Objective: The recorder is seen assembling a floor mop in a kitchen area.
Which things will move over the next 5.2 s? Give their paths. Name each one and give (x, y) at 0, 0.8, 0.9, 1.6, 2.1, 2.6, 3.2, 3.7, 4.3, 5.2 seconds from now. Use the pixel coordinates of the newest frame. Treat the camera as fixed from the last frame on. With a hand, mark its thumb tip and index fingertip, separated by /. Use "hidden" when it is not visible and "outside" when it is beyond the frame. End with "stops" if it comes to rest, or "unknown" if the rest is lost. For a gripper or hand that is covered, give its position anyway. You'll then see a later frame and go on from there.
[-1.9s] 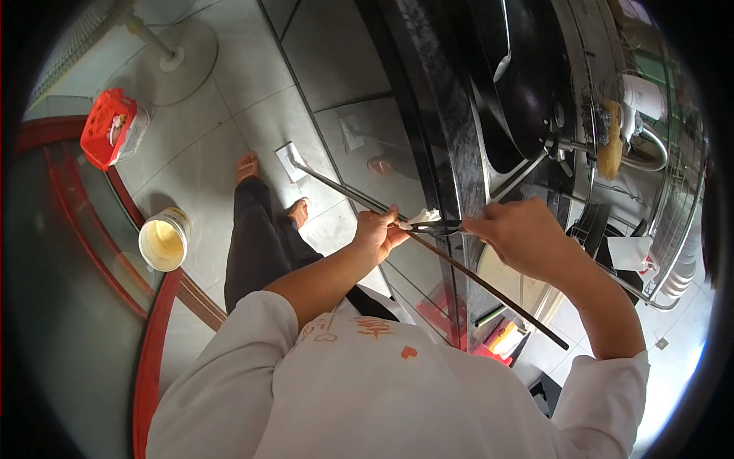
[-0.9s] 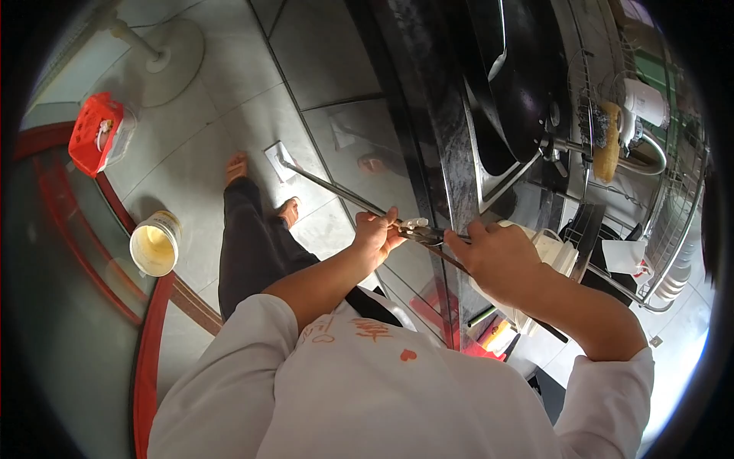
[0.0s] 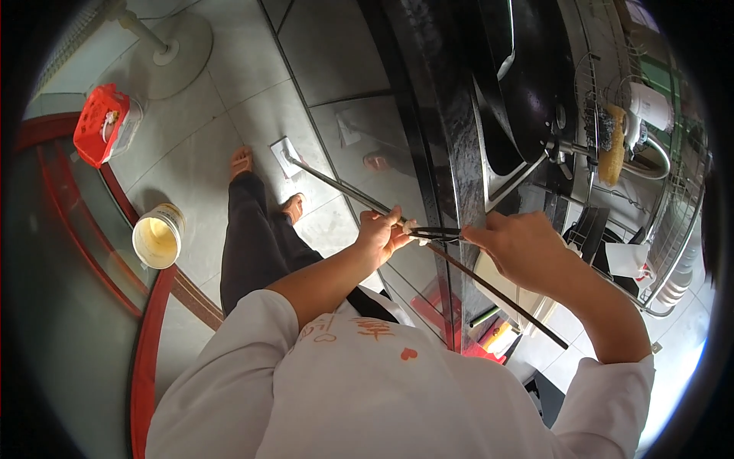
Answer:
flat mop with metal and brown pole: (404, 228) (399, 239) (396, 245) (398, 241) (397, 249) (399, 247) (399, 245) (401, 241) (407, 235) (406, 221)
steel kitchen knife: (434, 233) (425, 245) (423, 252) (443, 243) (429, 254) (444, 245) (418, 219) (418, 224) (432, 246) (431, 247)
left hand: (397, 208)/(389, 214) (399, 225)/(386, 229) (398, 229)/(392, 238) (390, 216)/(391, 225) (392, 224)/(389, 234) (393, 226)/(392, 236) (392, 221)/(390, 230) (398, 227)/(385, 224) (406, 218)/(385, 220) (401, 206)/(403, 215)
right hand: (497, 249)/(474, 233) (476, 261)/(459, 246) (474, 279)/(458, 253) (488, 260)/(475, 243) (477, 275)/(461, 258) (484, 264)/(471, 251) (441, 254)/(452, 238) (446, 248)/(447, 233) (496, 285)/(477, 251) (478, 298)/(468, 256)

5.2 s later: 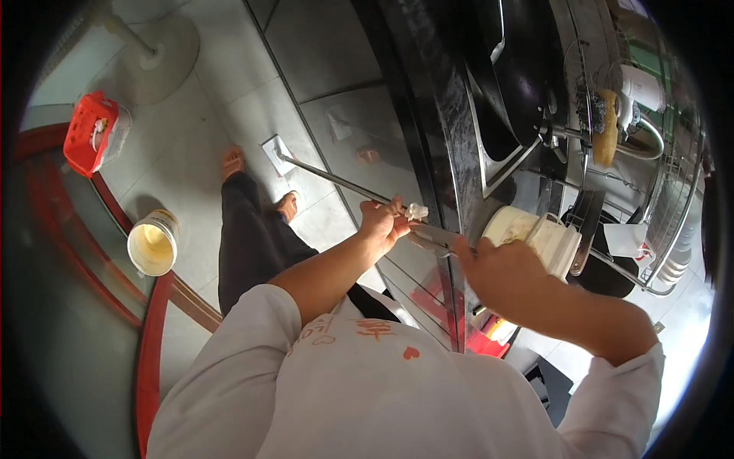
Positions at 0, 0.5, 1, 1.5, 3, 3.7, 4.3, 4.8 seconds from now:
flat mop with metal and brown pole: (401, 211) (371, 187) (274, 186) (264, 203) (307, 232) (296, 208) (344, 212) (348, 204)
steel kitchen knife: (431, 235) (544, 212) (400, 253) (370, 256) (427, 257) (503, 201) (494, 207) (494, 207)
steel mop handle tube: (478, 311) (478, 311) (478, 311) (478, 311) (478, 311) (478, 311) (500, 291) (543, 349)
left hand: (396, 196)/(398, 205) (361, 171)/(367, 173) (288, 165)/(299, 168) (286, 186)/(293, 178) (313, 209)/(319, 208) (313, 189)/(323, 193) (353, 200)/(354, 199) (348, 205)/(351, 191)
right hand: (483, 283)/(470, 241) (563, 268)/(562, 239) (407, 283)/(399, 261) (371, 281)/(361, 258) (422, 289)/(419, 268) (459, 225)/(480, 211) (476, 307)/(482, 293) (546, 346)/(552, 343)

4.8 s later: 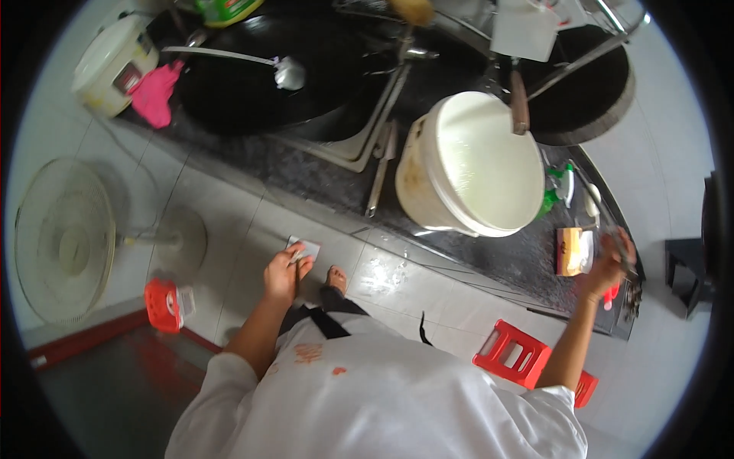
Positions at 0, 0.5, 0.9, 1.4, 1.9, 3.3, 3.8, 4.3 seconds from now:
flat mop with metal and brown pole: (294, 255) (327, 250) (346, 261) (354, 260) (342, 265) (325, 262) (327, 260) (327, 256)
steel mop handle tube: (617, 249) (685, 323) (587, 355) (578, 350) (515, 338) (454, 316) (452, 306) (452, 294)
left hand: (290, 256)/(292, 245) (329, 251)/(324, 240) (362, 249)/(347, 259) (362, 242)/(350, 255) (368, 277)/(366, 265) (378, 282)/(385, 279) (375, 282)/(384, 276) (377, 277)/(380, 271)

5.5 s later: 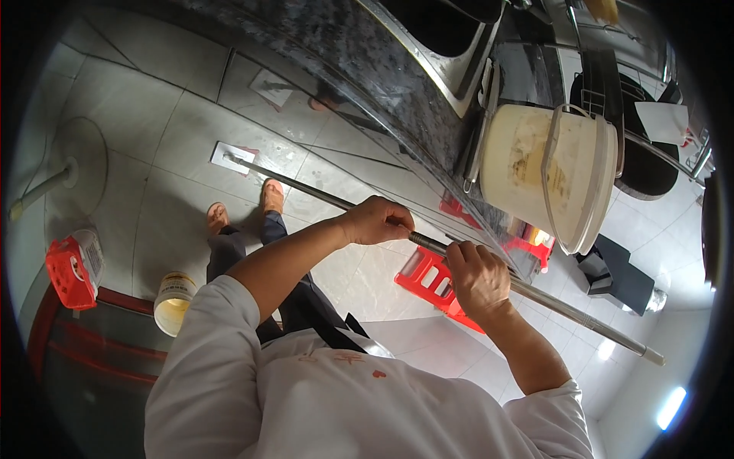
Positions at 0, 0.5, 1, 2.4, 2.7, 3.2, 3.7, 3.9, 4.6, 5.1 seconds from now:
flat mop with metal and brown pole: (321, 195) (324, 197) (327, 197) (320, 202) (313, 197) (317, 193) (316, 191) (314, 190) (287, 179) (296, 197)
steel mop handle tube: (531, 291) (530, 296) (528, 292) (519, 300) (516, 295) (520, 286) (523, 282) (524, 280) (553, 259) (558, 281)
left hand: (405, 236)/(408, 232) (403, 235)/(408, 232) (402, 235)/(405, 233) (395, 242)/(399, 239) (393, 243)/(404, 230) (403, 242)/(406, 229) (397, 231)/(390, 223) (395, 226)/(389, 222) (384, 185)/(367, 197) (391, 204)/(379, 209)
right hand: (455, 263)/(458, 257) (454, 265)/(455, 259) (448, 262)/(457, 260) (434, 266)/(447, 264) (432, 262)/(443, 260) (433, 250)/(444, 246) (425, 243)/(438, 242) (424, 242)/(438, 243) (417, 221)/(422, 216) (413, 235)/(429, 232)

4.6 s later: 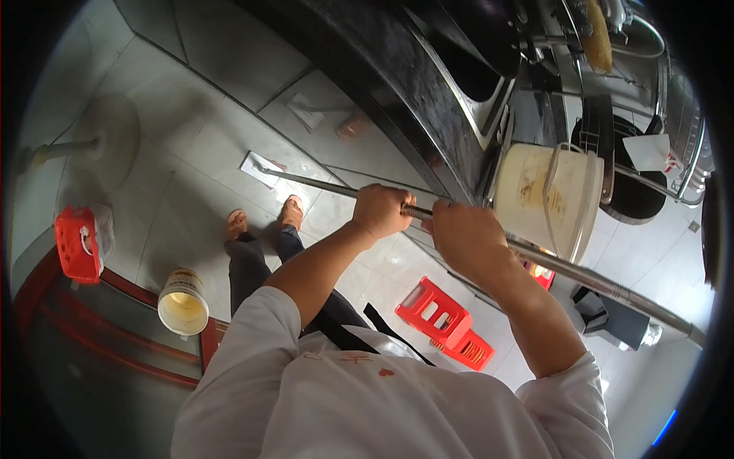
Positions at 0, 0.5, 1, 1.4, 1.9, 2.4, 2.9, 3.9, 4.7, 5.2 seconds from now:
flat mop with metal and brown pole: (333, 187) (335, 205) (333, 198) (326, 197) (329, 189) (330, 188) (330, 202) (354, 252) (368, 258) (366, 256)
steel mop handle tube: (553, 262) (558, 278) (563, 254) (564, 249) (569, 222) (565, 213) (563, 258) (491, 359) (504, 343) (509, 342)
left hand: (415, 202)/(400, 211) (418, 220)/(407, 224) (413, 214)/(398, 214) (410, 211)/(394, 212) (415, 190)/(400, 196) (410, 183)/(401, 189) (372, 207)/(355, 198) (369, 257)/(380, 270) (415, 288)/(412, 283) (408, 280)/(405, 279)
right hand: (445, 229)/(449, 226) (440, 242)/(453, 241) (428, 232)/(448, 226) (444, 229)/(448, 219) (421, 208)/(442, 202) (437, 203)/(442, 194) (444, 237)/(452, 228) (435, 324)/(445, 325) (444, 315)/(450, 312) (448, 311)/(453, 310)

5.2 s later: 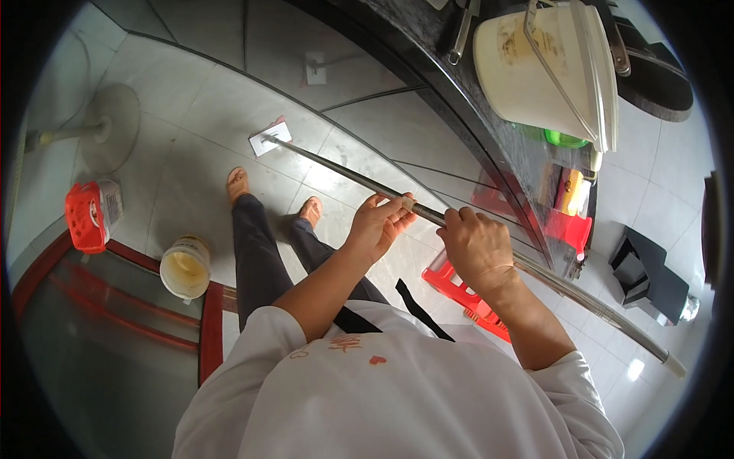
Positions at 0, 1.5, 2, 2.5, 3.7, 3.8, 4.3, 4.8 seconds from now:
flat mop with metal and brown pole: (342, 170) (392, 194) (346, 181) (293, 128) (291, 91) (264, 74) (207, 41) (192, 57)
steel kitchen knife: (463, 31) (463, 31) (463, 31) (463, 31) (463, 31) (463, 31) (481, 15) (339, 85)
steel mop handle tube: (544, 275) (591, 314) (624, 351) hidden (592, 186) stops
left hand: (398, 198)/(395, 197) (391, 191)/(391, 193) (342, 168)/(345, 162) (291, 145)/(300, 121) (289, 108)/(288, 98) (269, 88)/(269, 80) (224, 64)/(230, 53) (223, 74)/(212, 65)
right hand: (453, 233)/(459, 230) (561, 295)/(567, 289) (668, 349)/(673, 337) unknown

